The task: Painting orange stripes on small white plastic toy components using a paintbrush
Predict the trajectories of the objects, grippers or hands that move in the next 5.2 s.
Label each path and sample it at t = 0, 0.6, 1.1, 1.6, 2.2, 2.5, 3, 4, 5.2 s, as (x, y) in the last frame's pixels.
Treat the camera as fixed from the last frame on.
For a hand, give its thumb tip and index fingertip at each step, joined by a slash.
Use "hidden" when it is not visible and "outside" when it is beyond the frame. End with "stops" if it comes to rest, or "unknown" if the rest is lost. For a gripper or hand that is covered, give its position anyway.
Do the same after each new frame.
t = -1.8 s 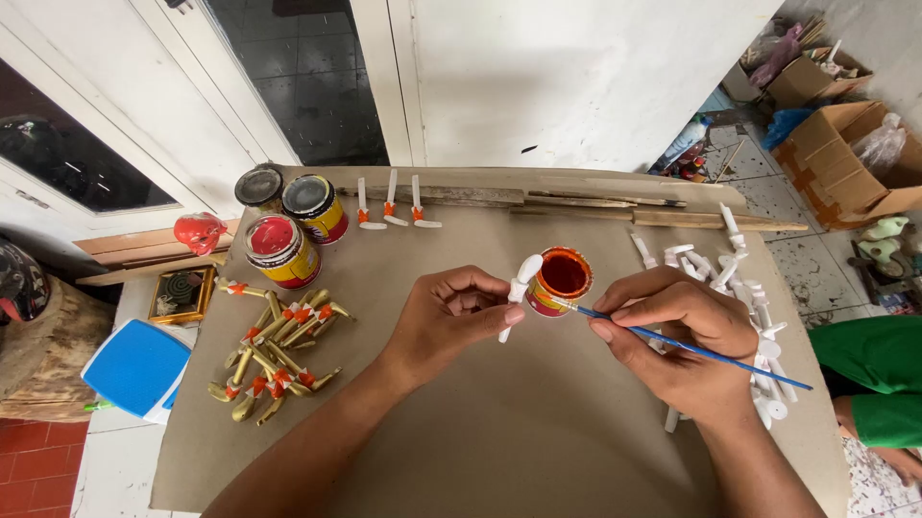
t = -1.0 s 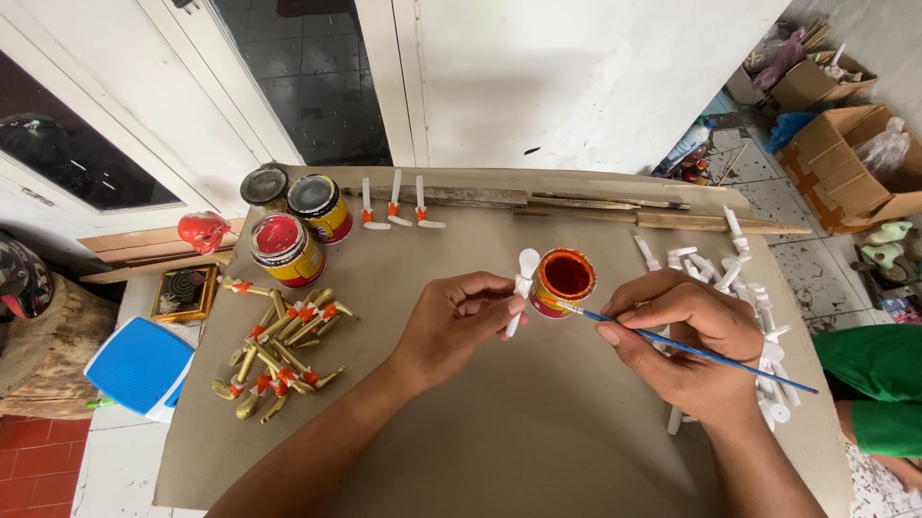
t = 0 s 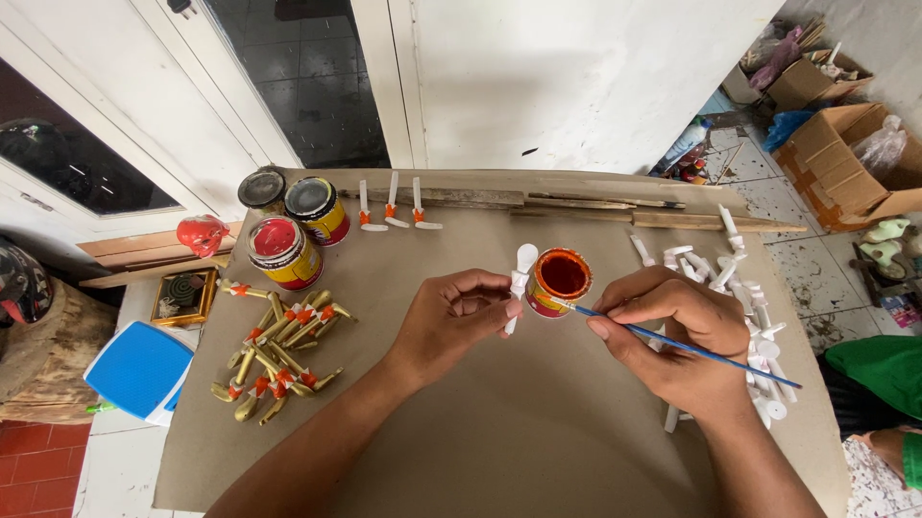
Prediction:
thin blue paintbrush: (668, 341) (678, 323) (647, 302) (642, 303) (637, 300) (635, 300) (635, 296) (637, 288) (672, 338)
left hand: (518, 307)/(520, 292) (519, 311)/(520, 287) (518, 311)/(515, 287) (517, 309)/(514, 285) (516, 311)/(510, 288) (514, 311)/(509, 287) (512, 313)/(505, 290) (515, 312)/(506, 289) (530, 333)/(512, 315)
right hand: (592, 325)/(619, 320) (602, 297)/(630, 310) (592, 294)/(622, 295) (591, 298)/(608, 296) (594, 295)/(600, 292) (602, 292)/(597, 287) (601, 290)/(599, 292) (597, 285)/(599, 288) (600, 331)/(611, 320)

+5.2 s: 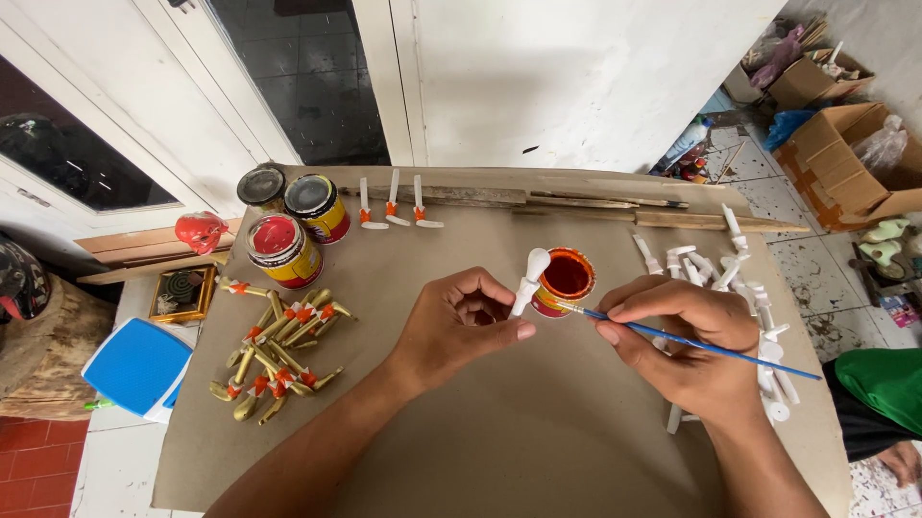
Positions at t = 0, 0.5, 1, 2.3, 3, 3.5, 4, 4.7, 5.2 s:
white plastic toy leg: (527, 286) (531, 289) (516, 272) (516, 272) (517, 272) (519, 274) (532, 286) stops
thin blue paintbrush: (677, 338) (676, 341) (689, 305) (660, 284) (656, 287) (679, 301) (684, 324) (673, 331) (675, 331)
left hand: (532, 332)/(514, 314) (533, 338)/(513, 320) (523, 316)/(498, 305) (518, 317)/(505, 301) (518, 319)/(502, 302) (519, 319)/(505, 302) (533, 337)/(515, 320) stops
right hand: (604, 331)/(616, 320) (597, 332)/(615, 319) (612, 291)/(625, 286) (600, 282)/(606, 280) (593, 281)/(604, 279) (608, 302)/(623, 294) (610, 324)/(629, 311) (596, 328)/(617, 314) (602, 323)/(621, 314)

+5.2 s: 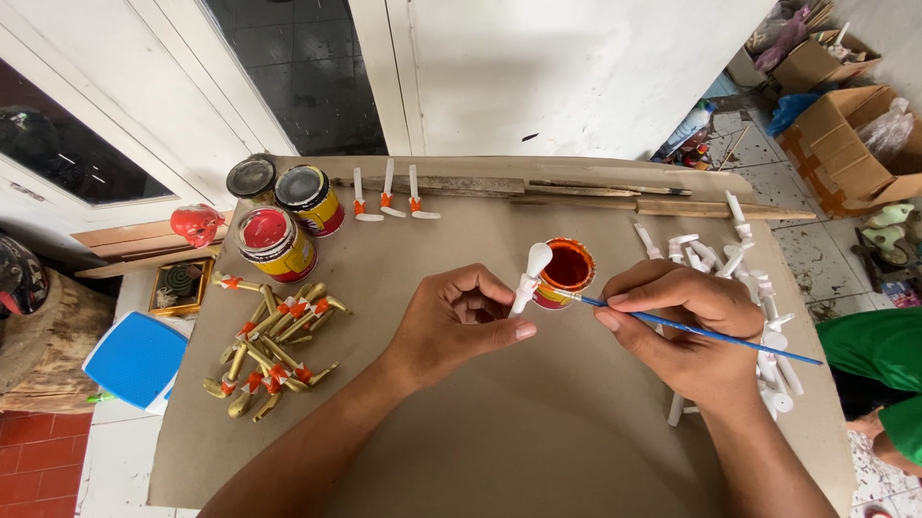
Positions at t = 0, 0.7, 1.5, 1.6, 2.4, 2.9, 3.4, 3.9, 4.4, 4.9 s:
white plastic toy leg: (529, 281) (527, 280) (527, 280) (528, 281) (529, 280) (528, 279) (528, 279) (518, 267) (516, 316) (503, 346)
thin blue paintbrush: (677, 325) (675, 326) (678, 327) (677, 328) (679, 329) (680, 328) (680, 328) (706, 328) (694, 332) (682, 349)
left hand: (530, 333)/(512, 313) (529, 334)/(511, 313) (530, 332)/(512, 313) (529, 333)/(511, 313) (530, 331)/(512, 314) (529, 332)/(511, 311) (529, 331)/(511, 311) (502, 290)/(497, 279) (491, 290)/(505, 291) (489, 324)/(500, 329)
right hand: (601, 317)/(620, 308) (595, 319)/(615, 307) (599, 320)/(617, 309) (600, 319)/(620, 309) (601, 321)/(618, 312) (601, 321)/(621, 311) (602, 320)/(622, 311) (624, 319)/(648, 312) (618, 334)/(637, 322) (608, 362)/(625, 347)

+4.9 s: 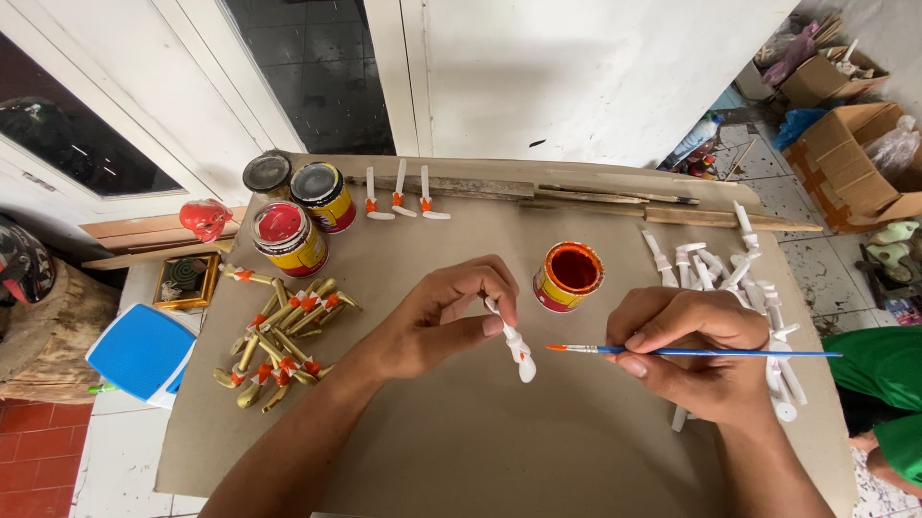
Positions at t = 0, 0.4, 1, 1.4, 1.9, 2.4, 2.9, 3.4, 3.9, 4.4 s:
white plastic toy leg: (516, 344) (514, 350) (512, 349) (514, 331) (503, 256) (512, 267) (524, 314) (518, 332) stops
thin blue paintbrush: (693, 353) (691, 351) (694, 350) (697, 342) (713, 317) (701, 320) (688, 342) (663, 360) stops
left hand: (502, 322)/(513, 327) (505, 326)/(516, 334) (506, 325)/(514, 333) (504, 303)/(512, 311) (486, 259)/(481, 251) (493, 267)/(485, 260) (510, 290)/(511, 289) (518, 304)/(521, 304) stops
right hand: (619, 363)/(636, 348) (615, 363)/(635, 349) (618, 359)/(636, 348) (623, 348)/(642, 336) (636, 304)/(657, 301) (622, 305)/(644, 301) (611, 344)/(629, 331) (580, 362)/(597, 353) stops

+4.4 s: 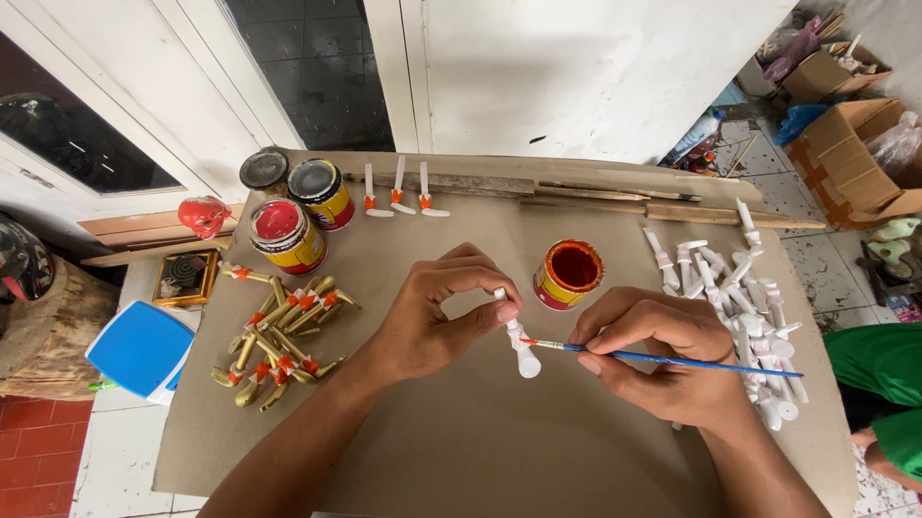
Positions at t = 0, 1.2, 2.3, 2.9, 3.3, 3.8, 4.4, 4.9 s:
white plastic toy leg: (517, 335) (517, 331) (499, 327) (492, 280) (502, 239) (513, 256) (357, 149) (474, 214)
thin blue paintbrush: (663, 360) (677, 357) (639, 370) (695, 350) (710, 341) (700, 342) (682, 335) (681, 332)
left hand: (519, 307)/(519, 308) (521, 308)/(511, 308) (516, 294)/(463, 304) (482, 250)/(467, 257) (491, 271)/(480, 261) (512, 294)/(493, 271) (379, 185)/(361, 182) (475, 255)/(472, 232)
right hand: (579, 362)/(597, 353) (594, 358)/(613, 349) (562, 367)/(575, 359) (615, 349)/(634, 339) (632, 336)/(653, 330) (621, 336)/(642, 327) (613, 331)/(630, 321) (607, 322)/(625, 311)

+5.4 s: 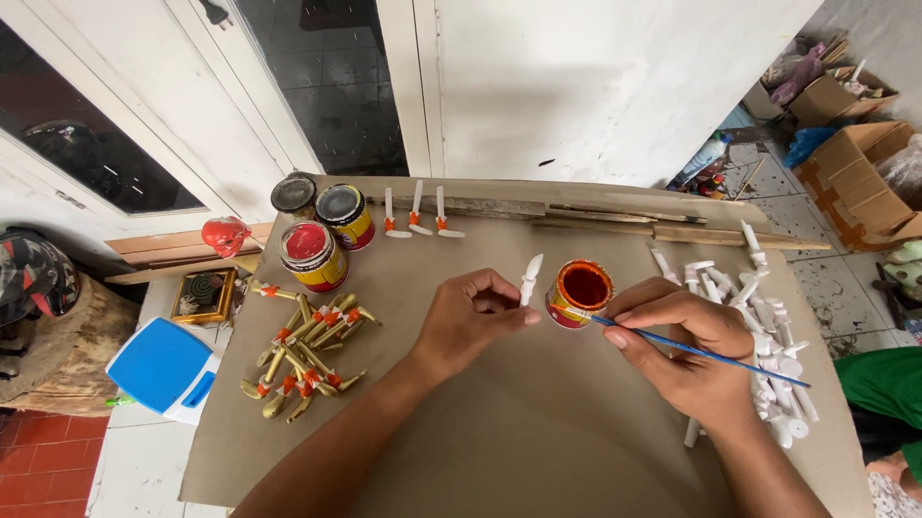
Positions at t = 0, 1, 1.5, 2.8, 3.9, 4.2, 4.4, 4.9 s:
white plastic toy leg: (529, 281) (487, 269) (442, 252) (439, 241) (492, 296) (511, 320) stops
thin blue paintbrush: (686, 347) (686, 347) (677, 346) (676, 347) (634, 359) (642, 356) stops
left hand: (538, 316)/(519, 309) (486, 271)/(485, 262) (448, 237)/(439, 219) (437, 229)/(435, 214) (494, 277)/(490, 261) (507, 310)/(510, 295) stops
right hand: (610, 334)/(627, 325) (612, 335)/(628, 329) (609, 337)/(624, 329) (607, 338)/(624, 327) (564, 347)/(575, 340) (573, 346)/(585, 336) stops

